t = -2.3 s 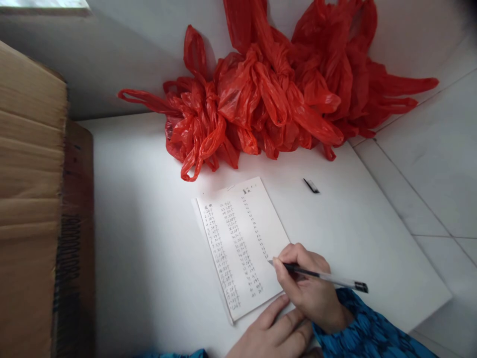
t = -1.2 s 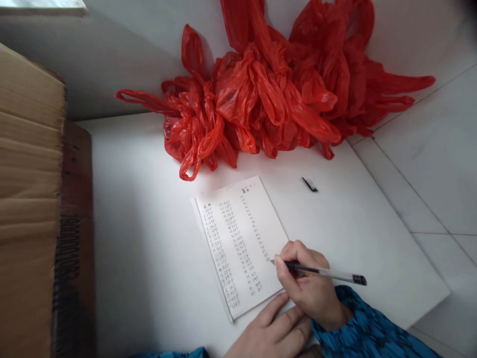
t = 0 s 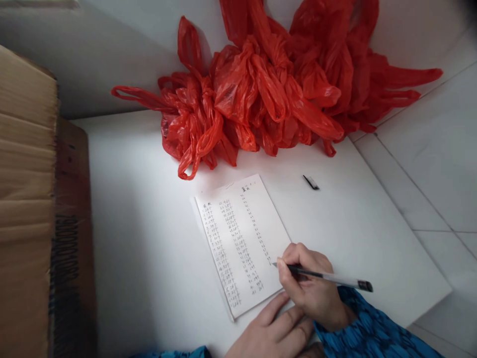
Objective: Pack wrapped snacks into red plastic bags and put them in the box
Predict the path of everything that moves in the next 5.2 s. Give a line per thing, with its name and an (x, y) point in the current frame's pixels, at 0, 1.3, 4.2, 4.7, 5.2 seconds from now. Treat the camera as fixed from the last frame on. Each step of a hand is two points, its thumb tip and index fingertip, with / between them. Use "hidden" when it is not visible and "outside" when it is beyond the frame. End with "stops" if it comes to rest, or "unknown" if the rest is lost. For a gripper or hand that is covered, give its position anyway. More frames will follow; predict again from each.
black and clear pen: (323, 275) (306, 232) (289, 204) stops
red plastic bag of snacks: hidden hidden (96, 72) outside (223, 353)
left hand: (325, 353)/(314, 331) outside unknown
right hand: (279, 261)/(289, 272) (295, 232)/(305, 240) unknown

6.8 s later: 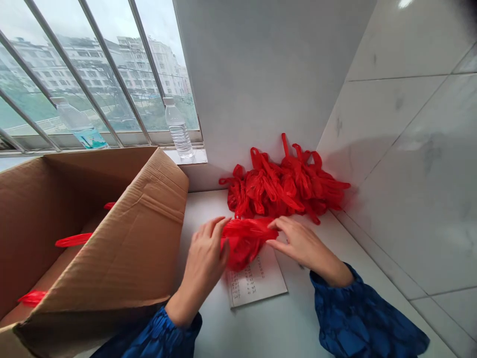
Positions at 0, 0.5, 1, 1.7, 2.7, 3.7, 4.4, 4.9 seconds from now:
red plastic bag of snacks: (243, 242) (247, 249) (251, 250) (240, 258) (251, 260) (253, 249) (249, 247) (258, 251)
left hand: (224, 237)/(229, 222) (231, 236)/(235, 234) (234, 241)/(238, 236) (218, 257)/(222, 270) (222, 262)/(218, 277) (235, 249)/(240, 236) (228, 247)/(226, 224) (212, 246)/(221, 233)
right hand: (271, 238)/(271, 232) (277, 226)/(277, 233) (287, 232)/(295, 247) (246, 252)/(254, 264) unknown

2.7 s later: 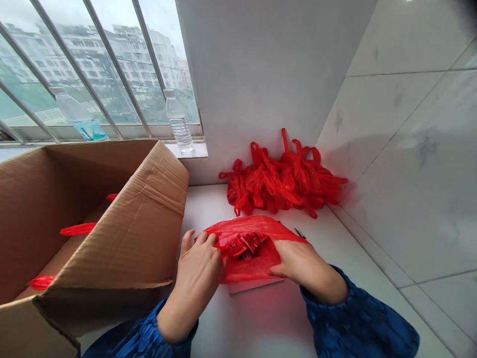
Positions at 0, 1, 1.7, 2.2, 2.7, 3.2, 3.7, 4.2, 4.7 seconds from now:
red plastic bag of snacks: (250, 250) (251, 239) (248, 237) (256, 241) (247, 245) (257, 251) (253, 250) (253, 251) (245, 244)
left hand: (221, 251)/(218, 264) (234, 239)/(239, 227) (227, 237)/(225, 216) (213, 235)/(221, 223) (202, 221)/(205, 222) (249, 201)/(250, 208) (239, 199)/(240, 193) (255, 214)/(257, 206) (223, 214)/(222, 209)

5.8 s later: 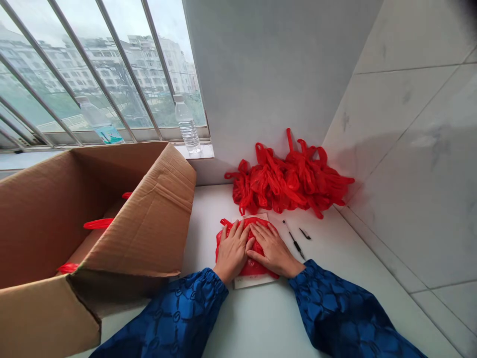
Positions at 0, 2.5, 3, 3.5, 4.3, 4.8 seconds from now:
red plastic bag of snacks: (247, 248) hidden outside stops
red plastic bag of snacks: hidden hidden hidden (260, 183) (249, 231) (257, 237)

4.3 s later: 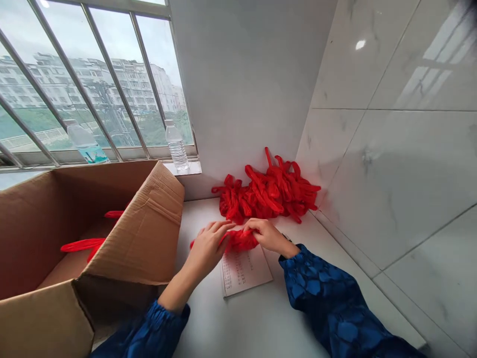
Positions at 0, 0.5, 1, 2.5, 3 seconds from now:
left hand: (229, 237)/(237, 230) (237, 248)/(239, 247) (229, 235)/(229, 240) (213, 229)/(213, 229) (223, 231)/(225, 233)
right hand: (255, 234)/(244, 239) (261, 231)/(251, 228) (252, 232)/(252, 234) (270, 224)/(272, 229) (251, 229)/(252, 234)

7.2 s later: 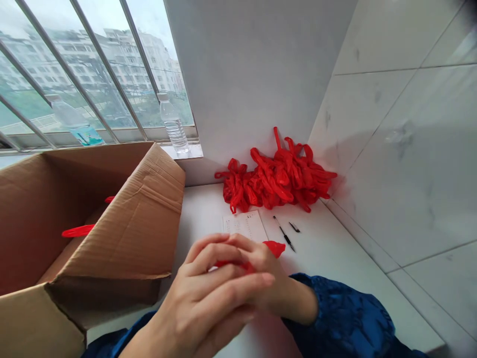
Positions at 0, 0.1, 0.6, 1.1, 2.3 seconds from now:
red plastic bag of snacks: (262, 255) (244, 273) (252, 264) (252, 268) (249, 238)
left hand: (248, 294)/(272, 277) (244, 270)/(248, 237) (250, 241)/(253, 240) (251, 240)/(253, 250) (211, 213)/(213, 207)

